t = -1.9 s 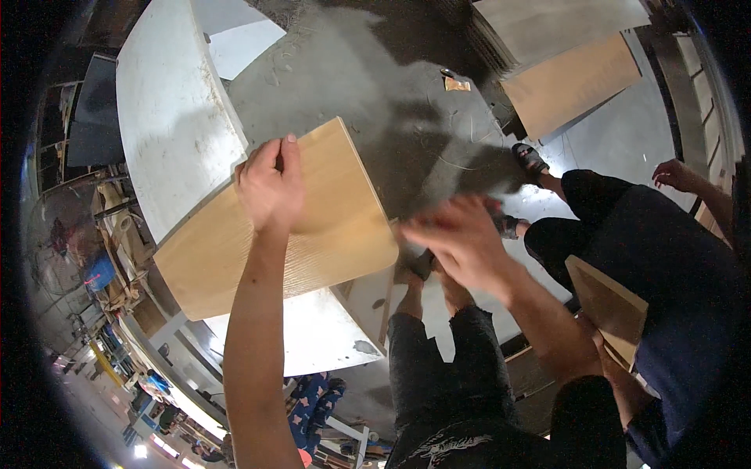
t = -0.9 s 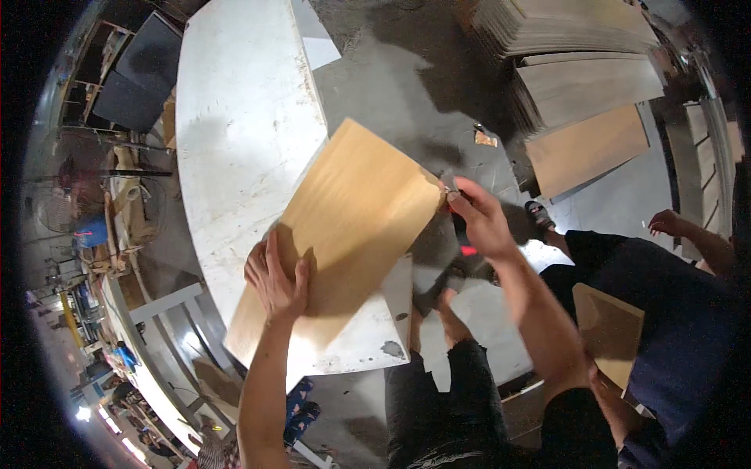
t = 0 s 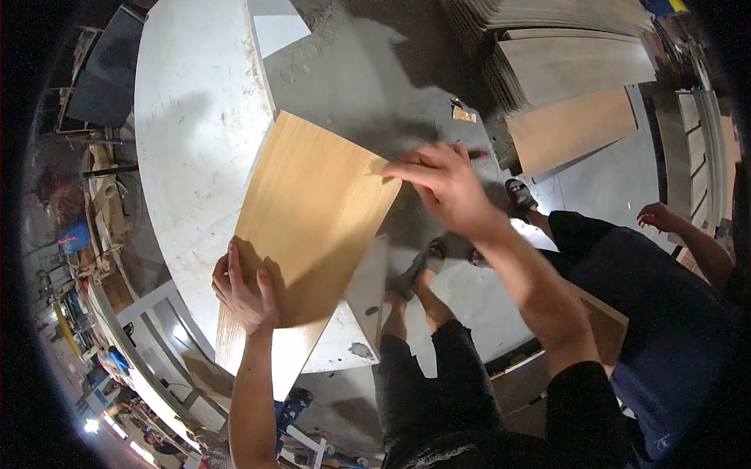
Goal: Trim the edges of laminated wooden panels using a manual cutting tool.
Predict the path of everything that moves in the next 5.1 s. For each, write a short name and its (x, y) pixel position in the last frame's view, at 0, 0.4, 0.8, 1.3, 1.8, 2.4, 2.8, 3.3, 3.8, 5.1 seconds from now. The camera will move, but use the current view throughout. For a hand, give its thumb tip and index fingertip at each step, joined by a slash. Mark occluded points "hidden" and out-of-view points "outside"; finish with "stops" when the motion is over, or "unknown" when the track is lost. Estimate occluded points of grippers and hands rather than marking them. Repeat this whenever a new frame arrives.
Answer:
light oak panel with rounded corners: (303, 240) (305, 241) (307, 243) (306, 248) (306, 253) (322, 297) (322, 302) (325, 310) (341, 318) (337, 328)
red and black utility knife: (460, 154) (465, 181) (422, 271) (423, 281) (423, 291) (438, 271) (442, 375) (441, 370) (452, 376) (385, 416)
left hand: (264, 267)/(234, 242) (266, 268)/(235, 242) (271, 266)/(240, 243) (296, 262)/(259, 237) (291, 257)/(256, 236) (337, 332)/(305, 309) (330, 326)/(299, 305) (343, 331)/(347, 305) (350, 322)/(356, 300) (356, 326)/(358, 302)
right hand: (419, 181)/(391, 171) (419, 175)/(400, 160) (378, 266)/(365, 251) (364, 114)/(354, 97) (388, 316)/(363, 309) (384, 263)/(368, 257) (409, 388)/(399, 389) (413, 386)/(393, 383) (417, 378)/(405, 372) (364, 392)/(367, 391)

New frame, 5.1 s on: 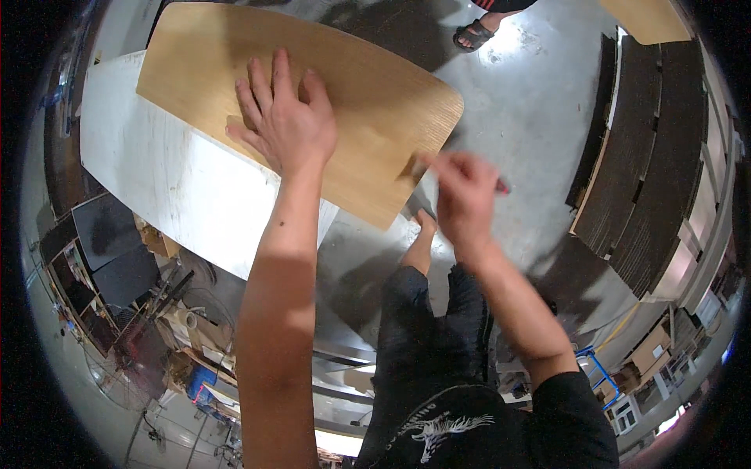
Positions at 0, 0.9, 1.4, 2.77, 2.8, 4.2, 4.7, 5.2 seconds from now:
light oak panel with rounded corners: (303, 103) (280, 105) (263, 106) outside outside hidden hidden hidden
red and black utility knife: (493, 183) (469, 120) (413, 238) (628, 238) (627, 232) hidden (618, 214) (716, 215)
left hand: (311, 77)/(280, 51) (303, 83)/(277, 61) (286, 93)/(262, 67) outside outside outside (620, 239)/(598, 232) (720, 182)/(711, 177)
right hand: (435, 173)/(424, 156) (425, 81)/(432, 84) (382, 219)/(396, 197) (651, 173)/(645, 176) (659, 164)/(652, 165) unknown

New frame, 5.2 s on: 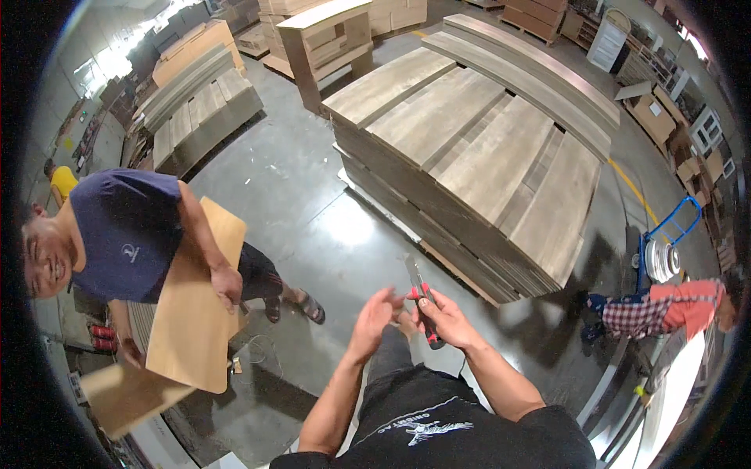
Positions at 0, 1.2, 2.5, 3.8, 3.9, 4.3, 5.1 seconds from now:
red and black utility knife: (424, 307) (307, 333) (173, 328) (160, 344) (162, 350) (187, 410) (253, 451)
long grey-brown laminated panel: (159, 303) (159, 303) (159, 303) (165, 379) (177, 390) (202, 439) outside
left hand: (389, 303)/(395, 291) (381, 370)/(389, 372) (190, 401)/(198, 401) outside/(274, 461) (282, 466)/(293, 452) (337, 401)/(343, 396) (340, 457)/(341, 444)
right hand: (421, 300)/(408, 293) (314, 333)/(313, 330) (172, 331)/(178, 329) (154, 345)/(157, 348) (155, 351)/(159, 354) (183, 418)/(192, 421) (255, 463)/(255, 452)

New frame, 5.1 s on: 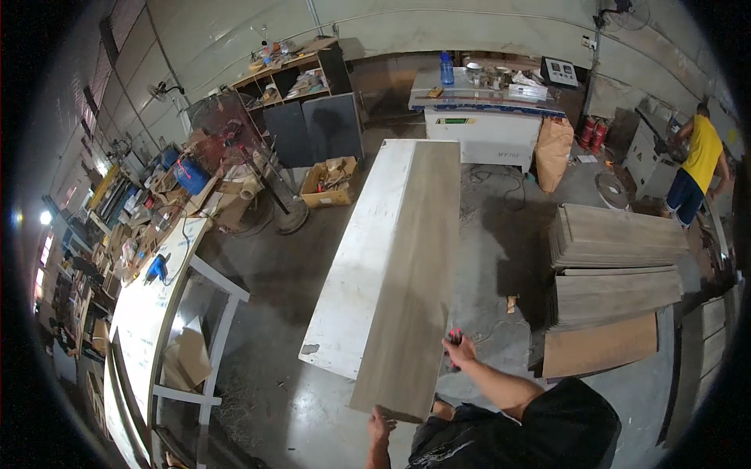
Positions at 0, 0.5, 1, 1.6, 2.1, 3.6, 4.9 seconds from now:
red and black utility knife: (454, 344) (462, 411) (451, 441) (345, 399) (349, 403) (345, 434) (339, 395)
long grey-brown laminated panel: (417, 270) (418, 281) (410, 301) (400, 316) (400, 316) (400, 316) (410, 304)
left hand: (376, 406)/(386, 410) (370, 395)/(352, 373) (353, 398)/(370, 383) (401, 348)/(406, 331) (400, 348)/(407, 330) (400, 348)/(408, 330) (367, 374)/(369, 384)
right hand: (442, 337)/(451, 336) (457, 409)/(455, 408) (455, 428)/(457, 432) (340, 400)/(352, 398) (343, 404)/(355, 405) (339, 432)/(349, 436) (337, 394)/(343, 399)

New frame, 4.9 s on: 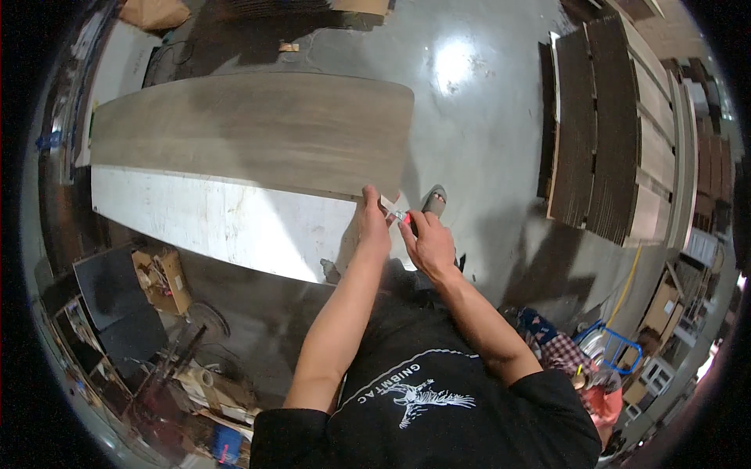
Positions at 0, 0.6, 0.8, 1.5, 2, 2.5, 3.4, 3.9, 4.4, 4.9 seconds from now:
red and black utility knife: (406, 219) (431, 118) (430, 116) (397, 81) (279, 69) (188, 76) (115, 90) (187, 24) (162, 43) (142, 82)
long grey-brown laminated panel: (252, 131) (252, 138) (249, 151) (259, 146) stops
left hand: (365, 185)/(380, 185) (368, 187)/(376, 188) (367, 191)/(373, 196) (317, 156)/(291, 175) (327, 154)/(296, 173) (333, 155)/(303, 174) (348, 156)/(334, 192) (151, 142)/(140, 162) (117, 145)/(109, 163) (118, 147)/(110, 163)
right hand: (404, 223)/(411, 214) (432, 121)/(437, 118) (430, 119)/(434, 112) (400, 85)/(393, 76) (279, 72)/(272, 65) (182, 79)/(187, 74) (110, 93)/(117, 87) (183, 34)/(193, 22) (155, 56)/(167, 52) (139, 94)/(144, 92)

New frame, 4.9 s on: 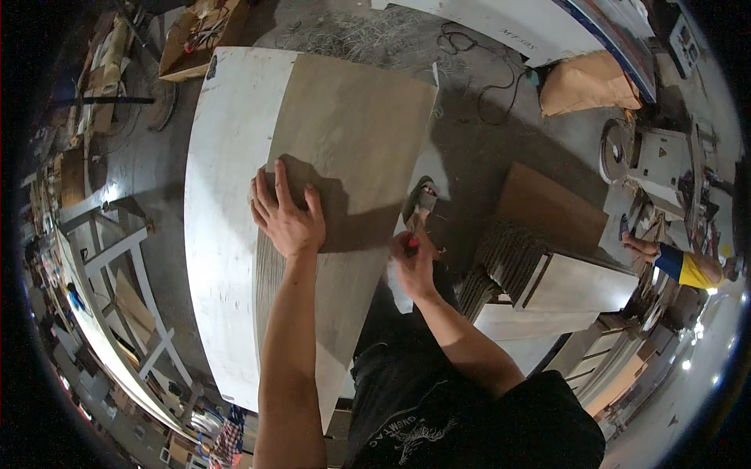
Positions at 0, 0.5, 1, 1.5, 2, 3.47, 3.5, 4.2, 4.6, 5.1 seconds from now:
red and black utility knife: (412, 240) (431, 162) (427, 178) (425, 187) (444, 115) (511, 169) (518, 159) (469, 109) (468, 113) (487, 122)
left hand: (307, 186)/(279, 160) (304, 184)/(278, 157) (307, 184)/(279, 158) (306, 186)/(278, 159) (307, 187)/(278, 160) (394, 192)/(374, 158) (435, 192)/(420, 152) (355, 76)/(333, 59) (358, 77)/(336, 62) (360, 85)/(347, 73)
right hand: (390, 239)/(391, 240) (433, 150)/(428, 156) (417, 180)/(429, 174) (418, 187)/(429, 184) (433, 114)/(446, 120) (503, 179)/(496, 172) (514, 168)/(508, 160) (474, 114)/(473, 104) (479, 120)/(477, 110) (485, 125)/(485, 133)

